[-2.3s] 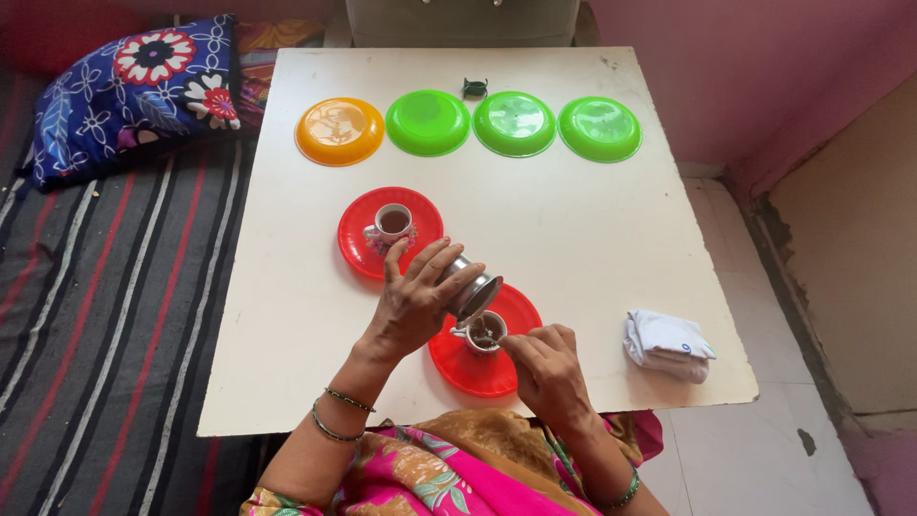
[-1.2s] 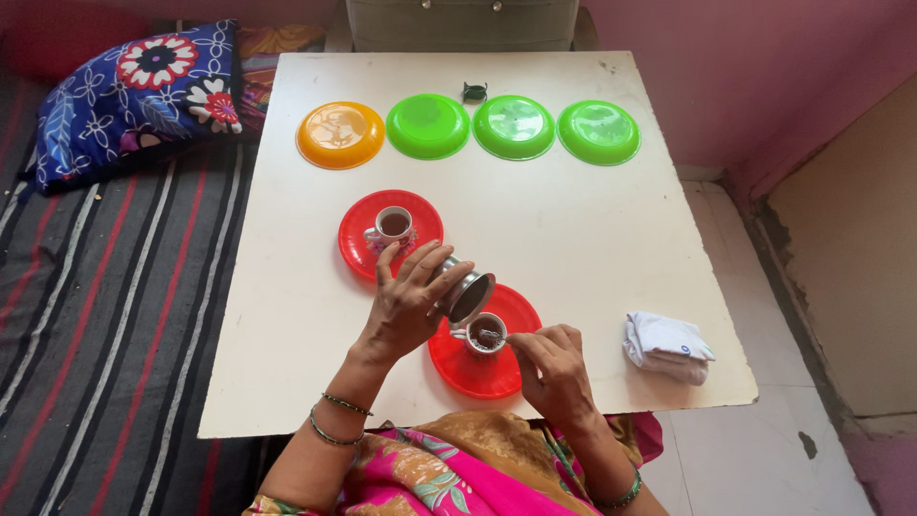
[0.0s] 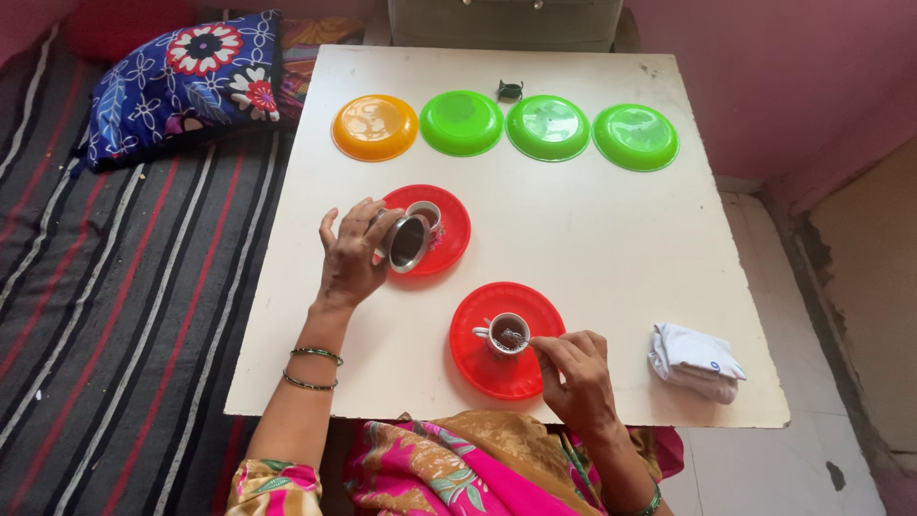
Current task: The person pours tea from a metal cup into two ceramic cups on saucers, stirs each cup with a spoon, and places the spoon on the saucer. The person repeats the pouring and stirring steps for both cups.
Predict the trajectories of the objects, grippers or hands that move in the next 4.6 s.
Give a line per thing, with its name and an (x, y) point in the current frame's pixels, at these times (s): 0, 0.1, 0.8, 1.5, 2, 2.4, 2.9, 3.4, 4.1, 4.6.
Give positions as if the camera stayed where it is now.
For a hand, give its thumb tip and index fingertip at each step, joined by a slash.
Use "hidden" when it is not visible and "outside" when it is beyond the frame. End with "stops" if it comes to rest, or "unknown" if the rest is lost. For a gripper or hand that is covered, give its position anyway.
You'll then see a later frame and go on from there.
steel tumbler: (400, 241) (396, 235) (394, 207) (403, 189) (403, 189) (401, 189) (401, 190) (336, 216) (335, 257) (335, 257)
left hand: (391, 248)/(399, 211) (387, 240)/(396, 206) (382, 220)/(397, 178) (390, 203)/(407, 162) (391, 202)/(407, 164) (388, 202)/(406, 164) (387, 204)/(402, 164) (368, 233)/(327, 198) (365, 284)/(288, 270) (458, 352)/(446, 320)
right hand: (538, 350)/(534, 342) (538, 350)/(534, 342) (540, 349)/(538, 341) (542, 346)/(539, 338) (542, 346)/(540, 337) (543, 347)/(540, 338) (543, 347)/(540, 339) (540, 347)/(537, 337) (534, 378)/(541, 315) (535, 352)/(530, 332)

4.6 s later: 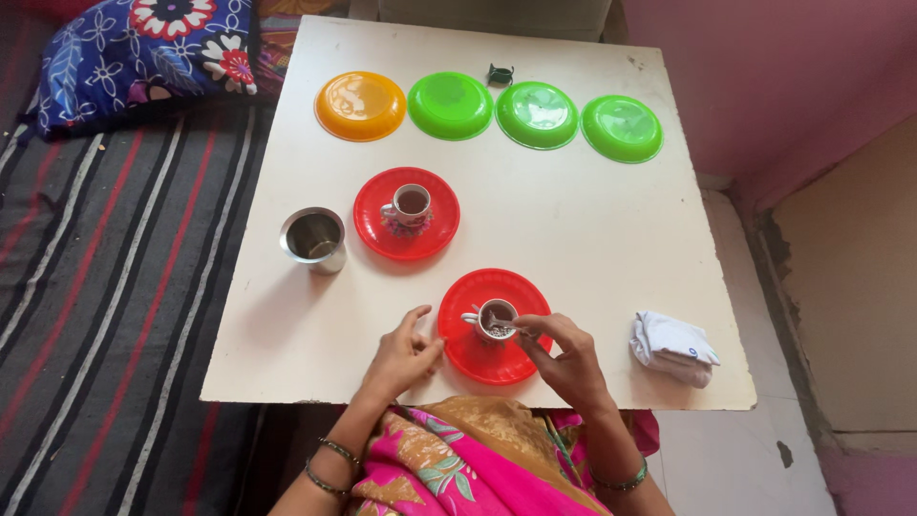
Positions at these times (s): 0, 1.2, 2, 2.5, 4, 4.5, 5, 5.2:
metal spoon: (510, 324) (516, 244) (512, 239) (521, 247) (522, 241) (535, 237) (522, 249) (529, 247)
red plastic plate: (494, 325) (504, 250) stops
small floral ceramic cup: (497, 321) (507, 245) stops
left hand: (439, 340)/(428, 307) (470, 272)/(460, 242) (494, 300)/(478, 281) stops
right hand: (518, 341)/(515, 321) (525, 242)/(522, 235) (526, 239)/(522, 233) (531, 251)/(529, 243) (531, 248)/(532, 240) (545, 239)/(548, 229) (535, 254)/(533, 246) (544, 254)/(544, 245)

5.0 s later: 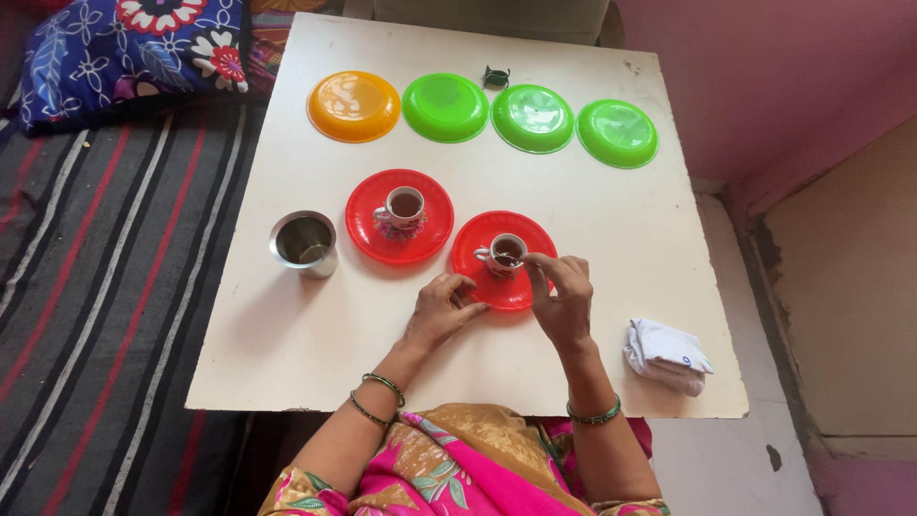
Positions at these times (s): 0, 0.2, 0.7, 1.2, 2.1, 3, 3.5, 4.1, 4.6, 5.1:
metal spoon: (516, 259) (524, 258) (526, 249) (532, 250) (532, 261) (544, 252) (548, 248) (540, 254) stops
right hand: (529, 265)/(527, 257) (538, 265)/(538, 257) (536, 254)/(537, 247) (545, 255)/(548, 247) (548, 264)/(552, 252) (573, 250)/(578, 242) (574, 252)/(580, 244) (558, 254)/(562, 246) (566, 257)/(568, 252) (566, 256)/(568, 252)

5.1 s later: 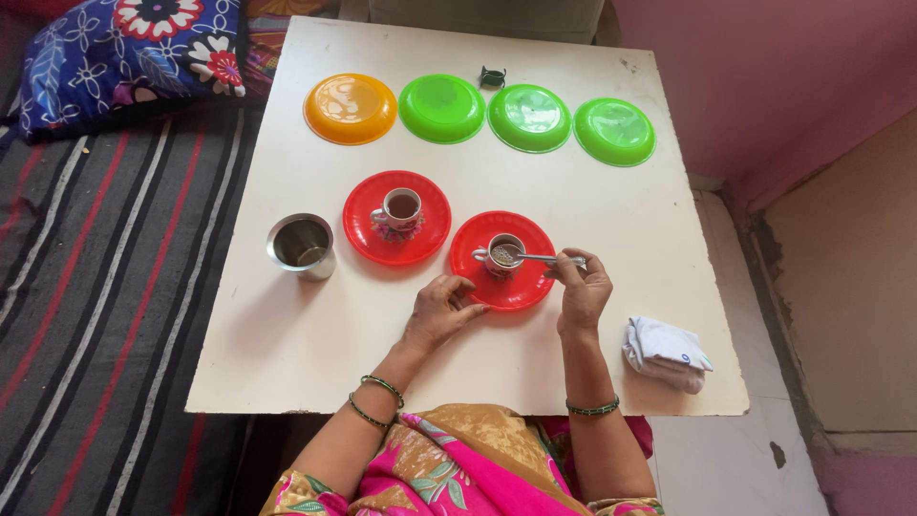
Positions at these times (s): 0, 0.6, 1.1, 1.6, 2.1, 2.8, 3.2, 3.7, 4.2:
metal spoon: (536, 258) (536, 259) (537, 258) (541, 248) (518, 256) (510, 248) (516, 260) (520, 253) (516, 252)
right hand: (563, 254)/(565, 250) (560, 256)/(561, 251) (567, 256)/(567, 254) (573, 254)/(577, 249) (526, 260)/(531, 252) (520, 251)/(521, 245) (526, 259)/(528, 249) (531, 253)/(532, 246) (523, 251)/(526, 244)

